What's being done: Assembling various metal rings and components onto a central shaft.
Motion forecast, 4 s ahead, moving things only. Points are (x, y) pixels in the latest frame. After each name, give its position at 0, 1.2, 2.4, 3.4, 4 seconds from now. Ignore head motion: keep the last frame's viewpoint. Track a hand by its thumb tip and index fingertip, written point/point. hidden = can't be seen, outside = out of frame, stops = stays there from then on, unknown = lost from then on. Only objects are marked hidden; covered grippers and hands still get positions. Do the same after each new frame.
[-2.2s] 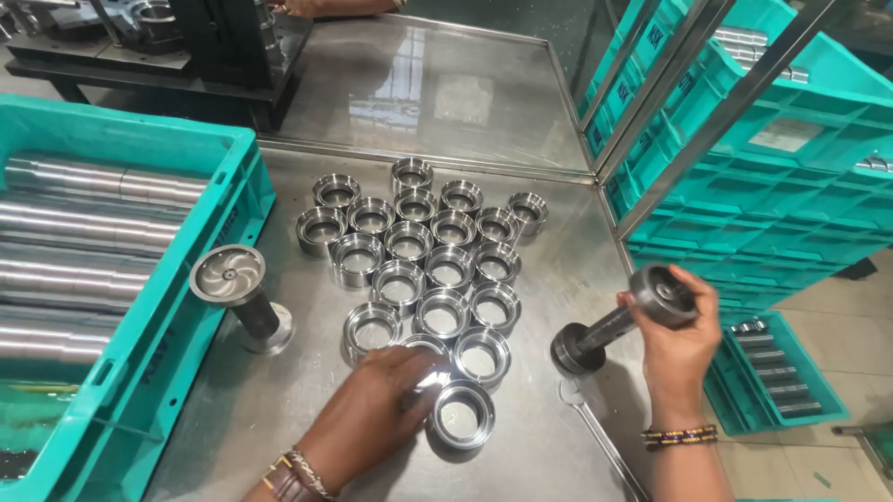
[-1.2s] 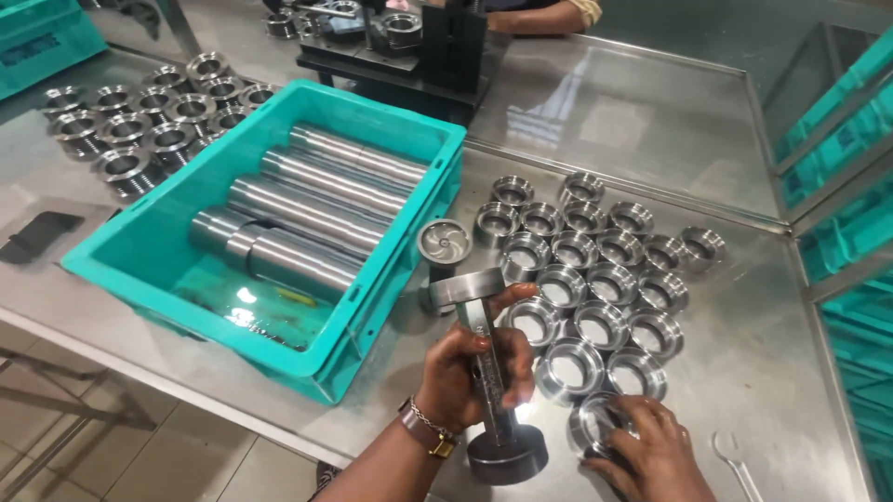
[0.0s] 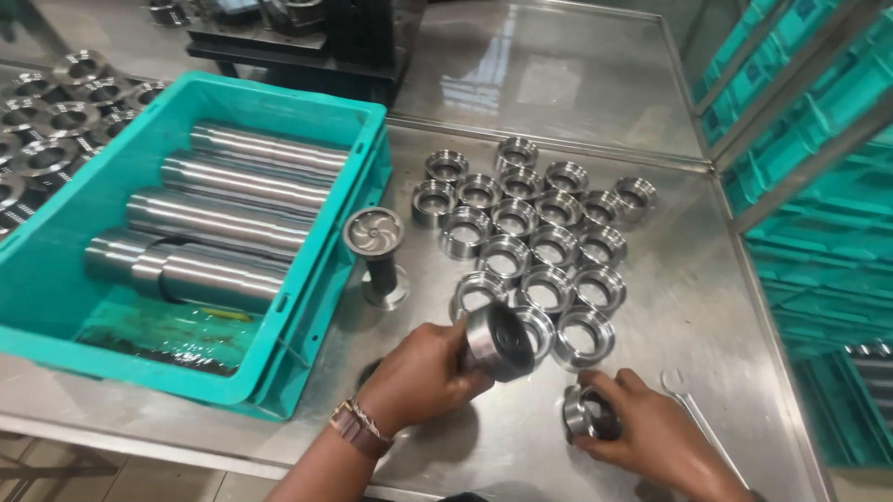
double-ended metal plug gauge: (444, 363) (457, 395) (426, 317) (447, 366) (453, 383)
shiny steel ring: (589, 413) (559, 403) (546, 376) (713, 274) (713, 274)
left hand: (483, 377)/(479, 348) (514, 427)/(509, 380) (389, 256)/(409, 287) (464, 379)/(460, 359) (498, 398)/(494, 363)
right hand: (582, 445)/(582, 376) (552, 454)/(547, 369) (519, 422)/(540, 341) (634, 325)/(644, 309) (566, 375)/(588, 357)

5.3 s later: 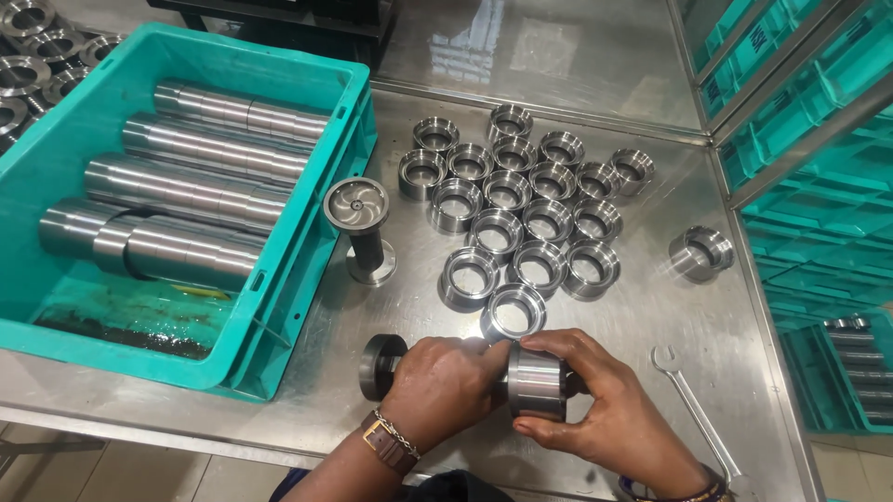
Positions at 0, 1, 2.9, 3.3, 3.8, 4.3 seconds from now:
double-ended metal plug gauge: (444, 374) (422, 333) (432, 361) (455, 387) (452, 381) (430, 335)
shiny steel ring: (539, 383) (546, 390) hidden (737, 301) stops
shiny steel ring: (590, 268) (590, 268) hidden (560, 393) (543, 397) (638, 361)
left hand: (503, 390)/(495, 360) (391, 281)/(403, 299) (475, 371)/(468, 357) (502, 403)/(498, 370) (502, 396)/(497, 370) (473, 327)/(464, 306)
right hand: (521, 429)/(519, 338) (510, 426)/(541, 342) unknown

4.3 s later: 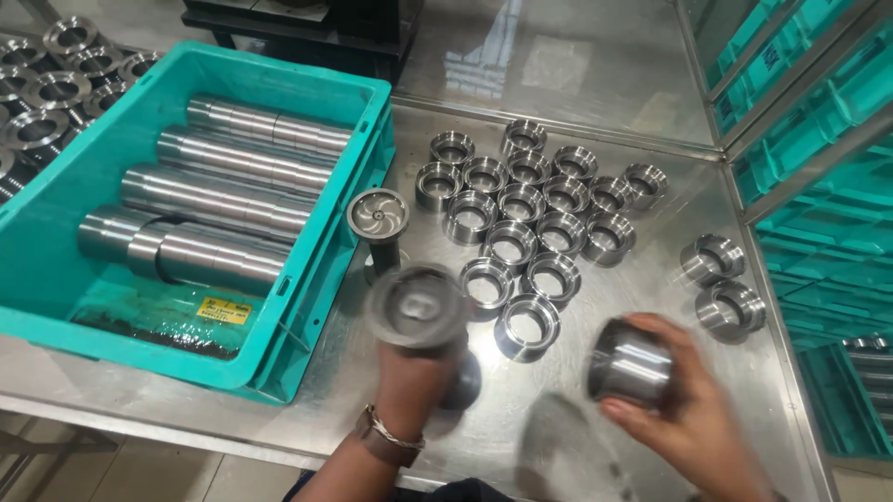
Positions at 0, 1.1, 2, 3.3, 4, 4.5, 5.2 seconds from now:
double-ended metal plug gauge: (430, 339) (414, 356) (453, 378) (444, 316) (425, 328) (438, 355) (452, 364)
shiny steel ring: (631, 365) (664, 318) (681, 292) stops
shiny steel ring: (553, 279) (553, 279) (608, 373) (554, 375) (635, 338) (639, 320) (639, 320)
shiny steel ring: (527, 326) (527, 326) (527, 326) (527, 326) (527, 326) (566, 382) (545, 373)
left hand: (472, 332)/(464, 312) (446, 353)/(442, 331) (496, 387)/(497, 360) (415, 249)/(424, 273) (455, 311)/(441, 302) (477, 367)/(478, 331) (502, 368)/(494, 351)
right hand: (607, 419)/(641, 334) (644, 336)/(678, 296) (580, 402)/(579, 353) (526, 407)/(546, 330) (598, 358)/(625, 309) (545, 407)/(562, 364) (537, 414)/(537, 336)

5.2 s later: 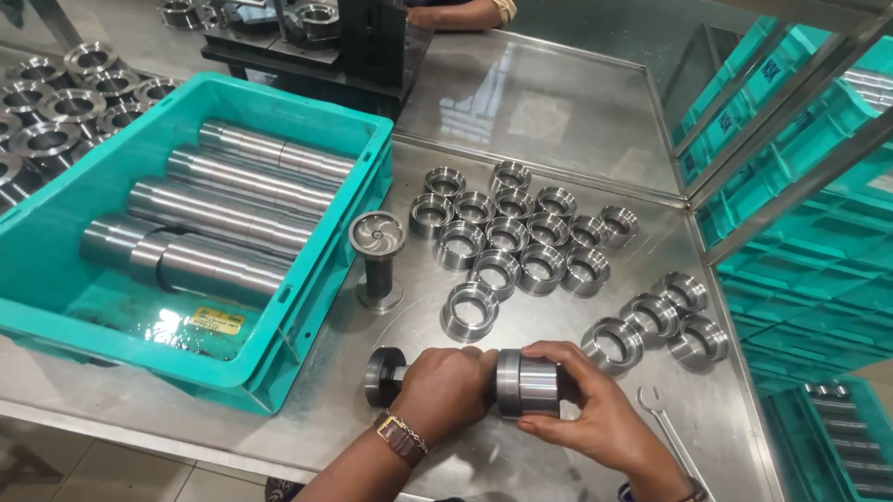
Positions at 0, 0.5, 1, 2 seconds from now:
double-ended metal plug gauge: (444, 381) (444, 377) (437, 346) (406, 361)
shiny steel ring: (533, 386) (520, 385) (557, 399) (580, 366)
left hand: (491, 387)/(485, 370) (492, 392)/(488, 373) (442, 299)/(444, 304) (427, 354)/(424, 335)
right hand: (524, 429)/(526, 355) (505, 425)/(513, 353) (543, 430)/(559, 359) (550, 387)/(574, 341)

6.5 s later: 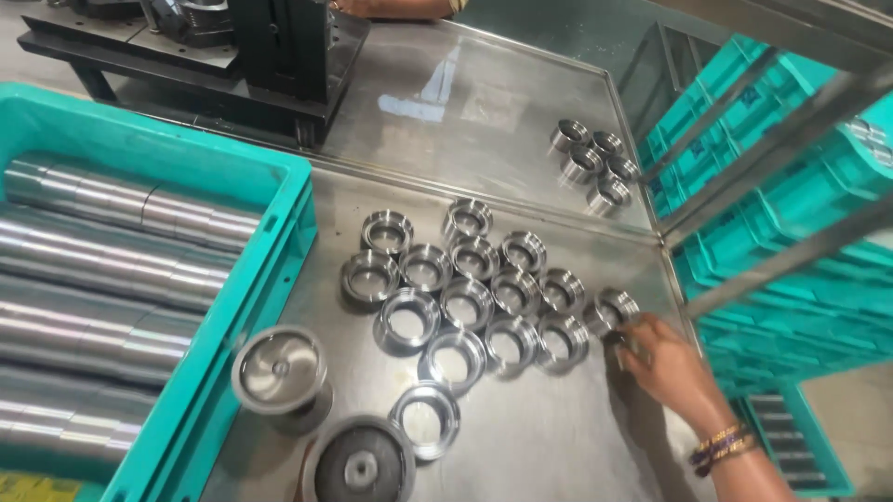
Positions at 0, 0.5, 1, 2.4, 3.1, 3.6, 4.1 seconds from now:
shiny steel ring: (611, 312) outside outside outside (640, 389) (663, 407) (701, 438)
shiny steel ring: (560, 340) (560, 340) (560, 340) (560, 340) (560, 340) (580, 428) outside
right hand: (627, 356)/(621, 325) outside/(535, 460) outside outside (625, 406)/(661, 359) (581, 448)/(590, 399) outside

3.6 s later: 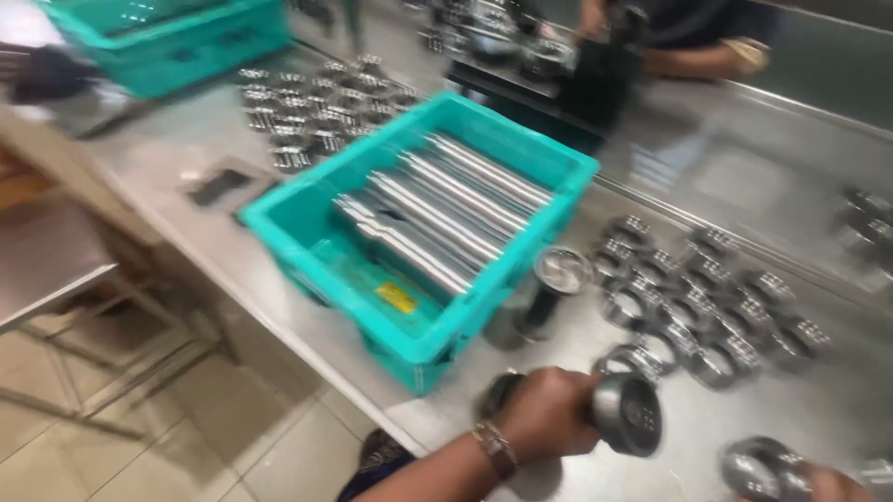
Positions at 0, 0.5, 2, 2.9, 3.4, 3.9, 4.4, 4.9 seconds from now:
double-ended metal plug gauge: (572, 407) (569, 428) (586, 394) (553, 392) (562, 418) (566, 435) (575, 453) (590, 457)
shiny steel ring: (881, 456) outside stops
shiny steel ring: (760, 470) (726, 485) (686, 496) (820, 475) (845, 427) stops
shiny steel ring: (716, 360) (716, 360) (716, 360) (716, 360) (709, 389) (703, 499) outside outside
left hand: (595, 435)/(605, 394) (601, 452)/(601, 432) (583, 345)/(581, 370) (589, 395)/(592, 391) (580, 430)/(585, 411) (600, 463)/(608, 435) (614, 482)/(618, 463) (622, 474)/(628, 462)
right hand: (755, 498)/(782, 455) outside/(703, 450) outside/(671, 453) (771, 483)/(832, 452) (691, 419)/(717, 406) outside/(690, 469) outside/(678, 467) outside/(701, 480)

